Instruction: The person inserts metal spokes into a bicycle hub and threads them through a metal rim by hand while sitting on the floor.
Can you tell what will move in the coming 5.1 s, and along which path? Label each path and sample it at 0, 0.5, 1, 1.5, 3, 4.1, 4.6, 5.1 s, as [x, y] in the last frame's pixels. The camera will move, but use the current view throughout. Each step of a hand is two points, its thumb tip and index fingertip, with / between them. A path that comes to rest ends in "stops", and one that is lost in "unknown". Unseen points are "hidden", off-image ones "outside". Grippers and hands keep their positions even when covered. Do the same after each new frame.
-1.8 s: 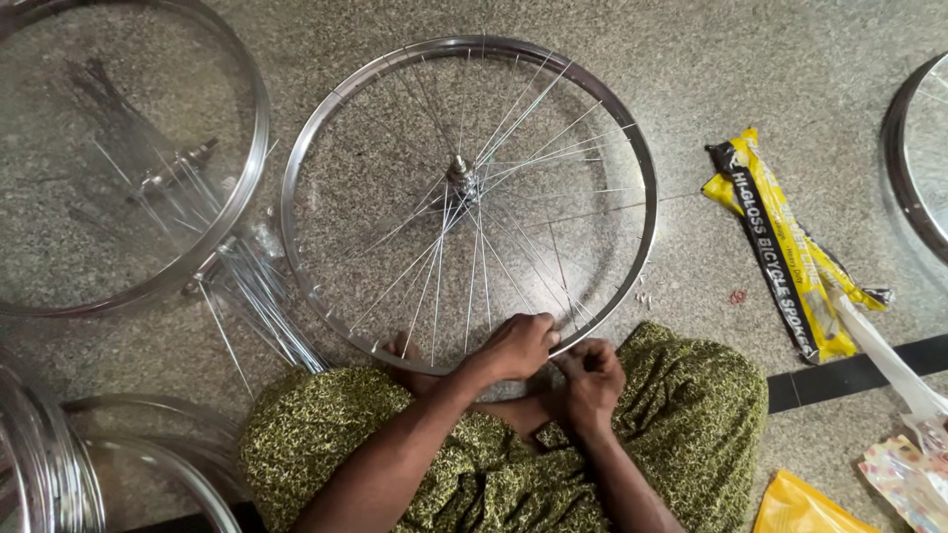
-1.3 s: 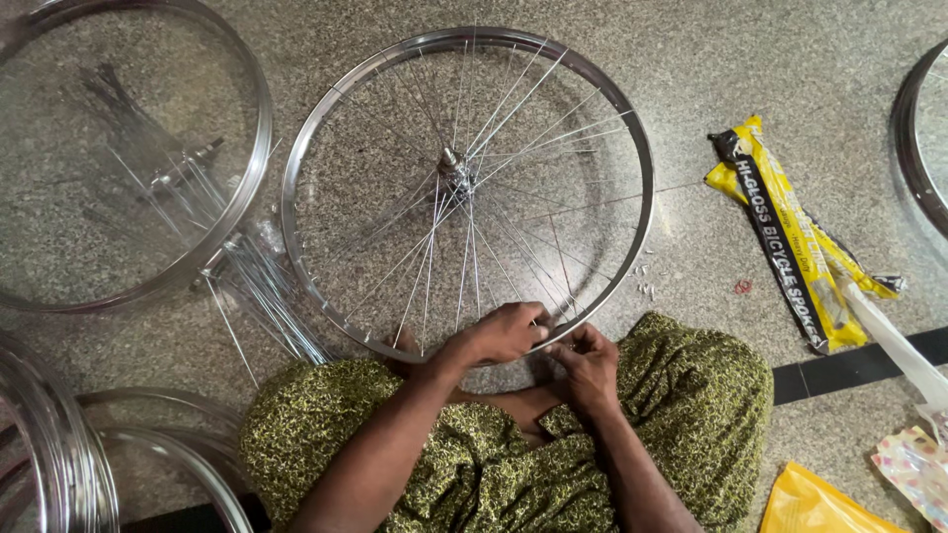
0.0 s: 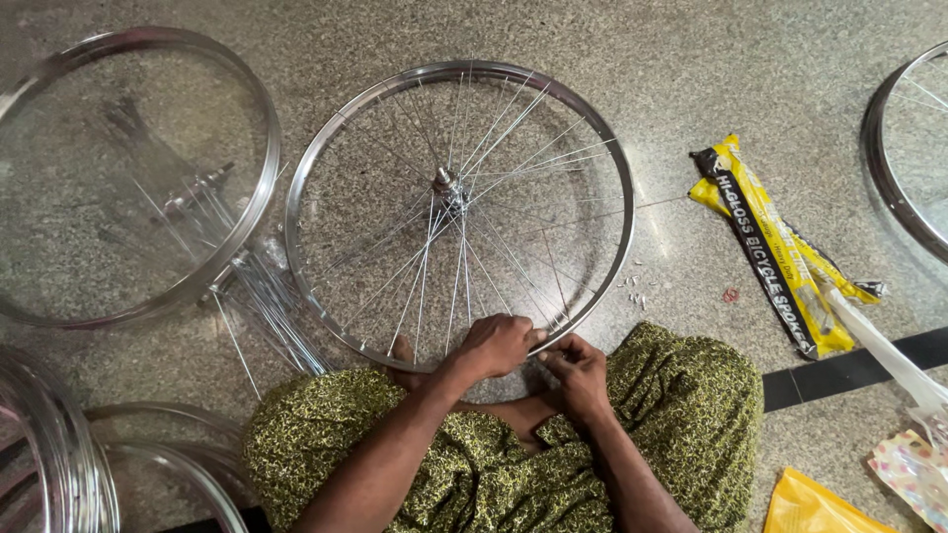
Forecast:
partly laced bicycle wheel with hub and spokes: [459, 216] [460, 218] [446, 224] [443, 224] [431, 225] [433, 223] [444, 221] [443, 215]
left hand: [533, 339]/[518, 351] [531, 343]/[527, 352] [486, 369]/[482, 377] [482, 361]/[481, 366] [444, 262]/[445, 261] [495, 317]/[481, 299] [528, 332]/[519, 323] [531, 326]/[522, 317]
right hand: [545, 356]/[546, 356] [546, 362]/[545, 362] [512, 384]/[505, 386] [537, 366]/[530, 365] [489, 170]/[506, 179] [628, 304]/[620, 299] [571, 346]/[562, 344] [551, 363]/[546, 348]

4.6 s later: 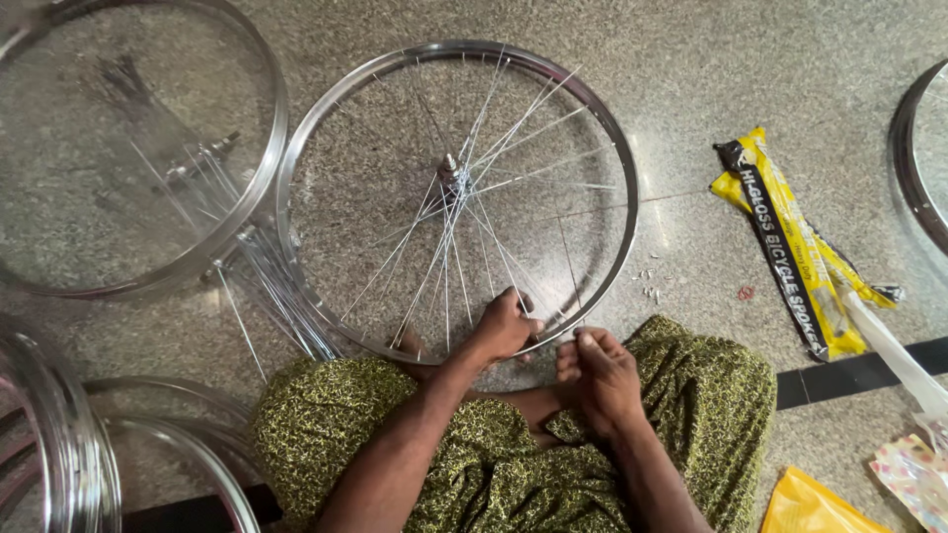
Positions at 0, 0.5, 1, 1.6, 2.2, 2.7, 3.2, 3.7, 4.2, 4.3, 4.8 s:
right hand: [587, 338]/[578, 335] [564, 354]/[559, 338] [556, 345]/[563, 349] [553, 343]/[553, 341] [550, 338]/[558, 337] [550, 339]/[557, 338] [544, 340]/[552, 342] [545, 345]/[551, 347] [545, 339]/[552, 341] stops

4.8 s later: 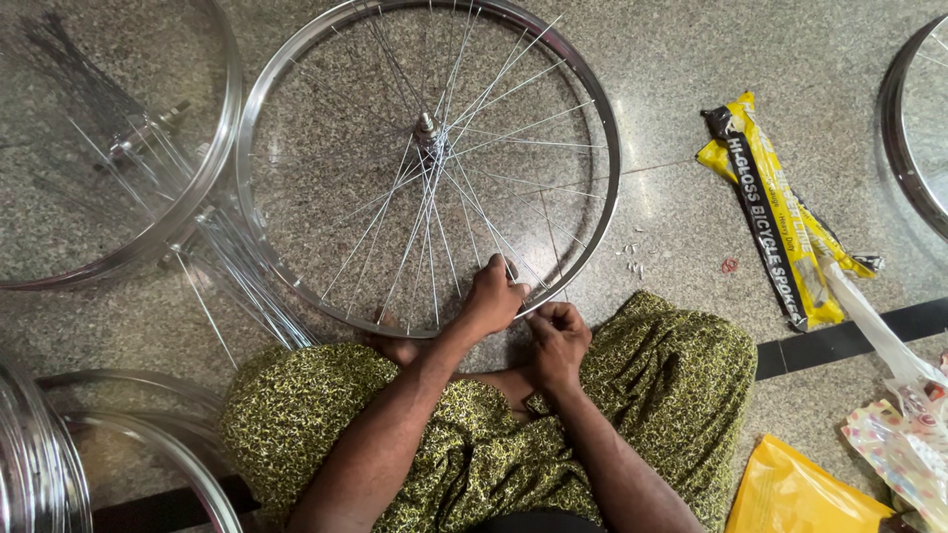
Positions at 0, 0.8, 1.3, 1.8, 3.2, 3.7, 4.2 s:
left hand: [524, 286]/[510, 280] [517, 302]/[514, 303] [528, 295]/[516, 306] [513, 305]/[516, 307] [522, 295]/[512, 306] [509, 305]/[511, 305] [481, 282]/[482, 287]
right hand: [533, 317]/[540, 317] [527, 313]/[531, 314] [535, 309]/[535, 313] [534, 314]/[532, 312] [590, 284]/[585, 272] [583, 294]/[581, 284] [556, 304]/[558, 301]

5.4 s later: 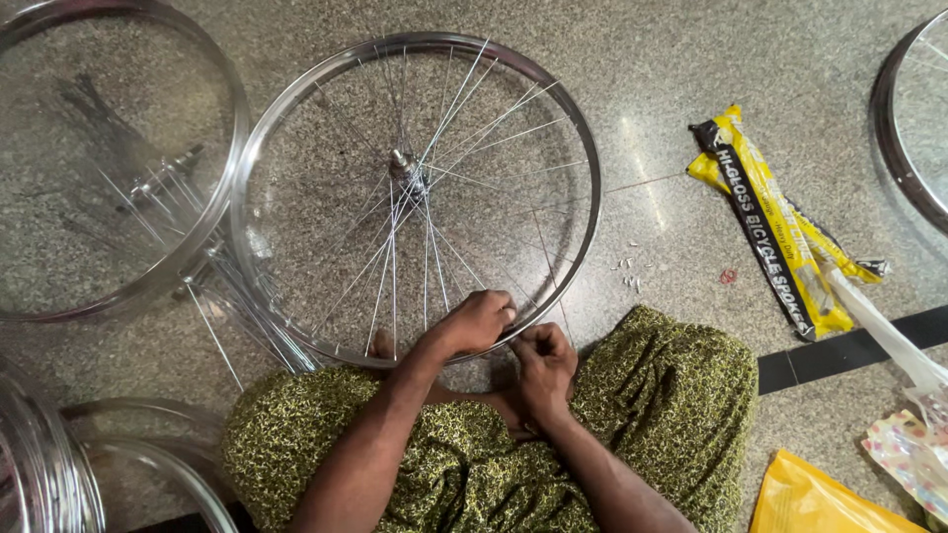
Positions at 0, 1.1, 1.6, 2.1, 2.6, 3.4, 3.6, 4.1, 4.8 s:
right hand: [517, 341]/[527, 347] [524, 334]/[532, 334] stops

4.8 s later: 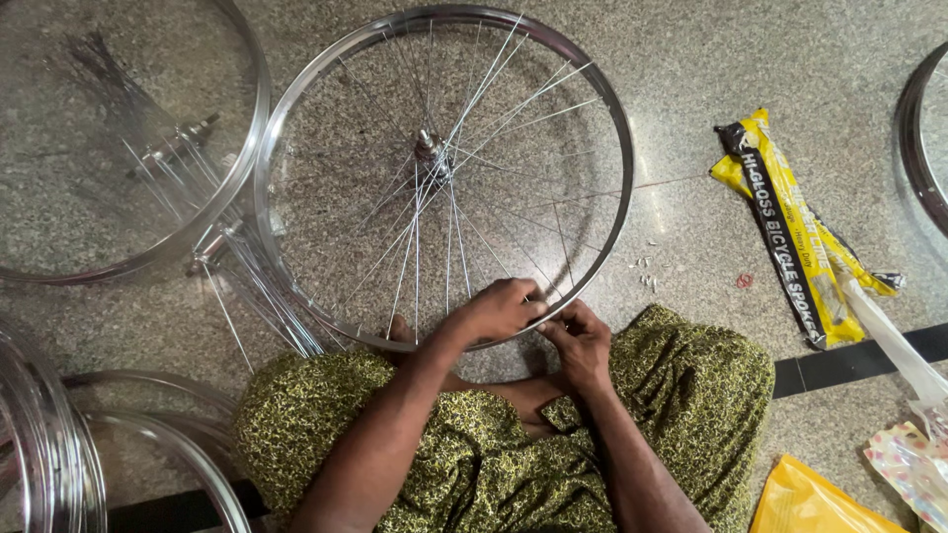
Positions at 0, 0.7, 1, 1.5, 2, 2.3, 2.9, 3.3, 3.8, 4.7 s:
partly laced bicycle wheel with hub and spokes: [443, 178] [444, 177] [444, 175] [445, 180] [444, 194] [446, 194] [441, 195] [445, 194] [446, 198] [442, 187]
left hand: [542, 307]/[537, 315] [538, 305]/[529, 317] [538, 297]/[534, 307] [515, 317]/[515, 324] [462, 335]/[458, 335] [399, 227]/[396, 205] [431, 238]/[438, 247] [451, 227]/[452, 222] [471, 229]/[474, 224] [505, 296]/[494, 290]
right hand: [542, 325]/[551, 326] [543, 325]/[550, 325] [545, 323]/[553, 322] [537, 340]/[535, 343] [542, 361]/[533, 359] [548, 193]/[549, 169] [488, 276]/[501, 278] [494, 213]/[502, 210] [526, 256]/[525, 249] [583, 298]/[574, 285]

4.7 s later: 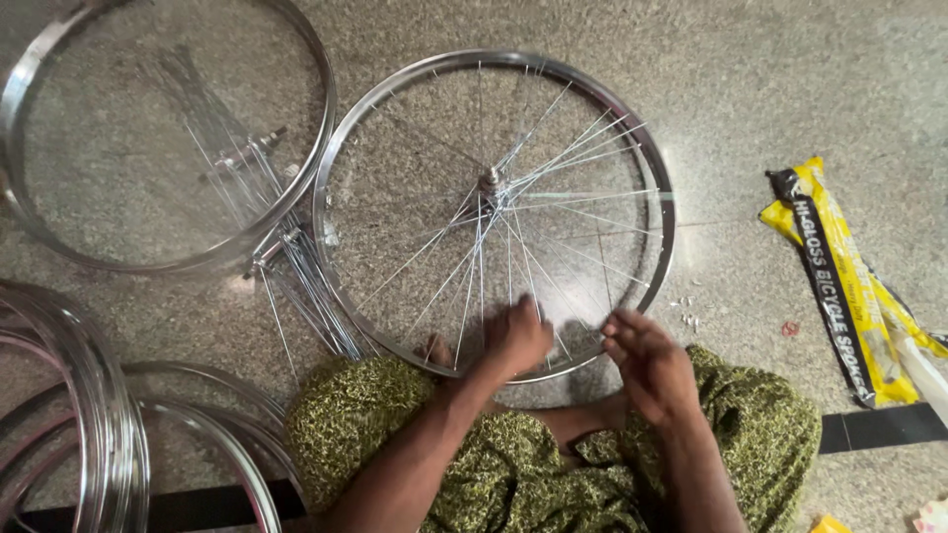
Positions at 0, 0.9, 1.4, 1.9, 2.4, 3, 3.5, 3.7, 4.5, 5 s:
left hand: [544, 327]/[532, 320] [579, 346]/[568, 343] [581, 349]/[568, 345] [582, 348]/[567, 346] [583, 342]/[565, 344] [568, 361]/[552, 366] [575, 362]/[555, 369] [569, 366]/[561, 370] [566, 329]/[558, 345] [563, 352]/[560, 354]
right hand: [624, 338]/[615, 324] [591, 380]/[593, 378] [581, 382]/[586, 390] [590, 377]/[591, 382] [588, 376]/[605, 374] [575, 380]/[588, 382] [574, 380]/[588, 382] [573, 384]/[588, 386] [580, 380]/[591, 381] [656, 352]/[649, 332]

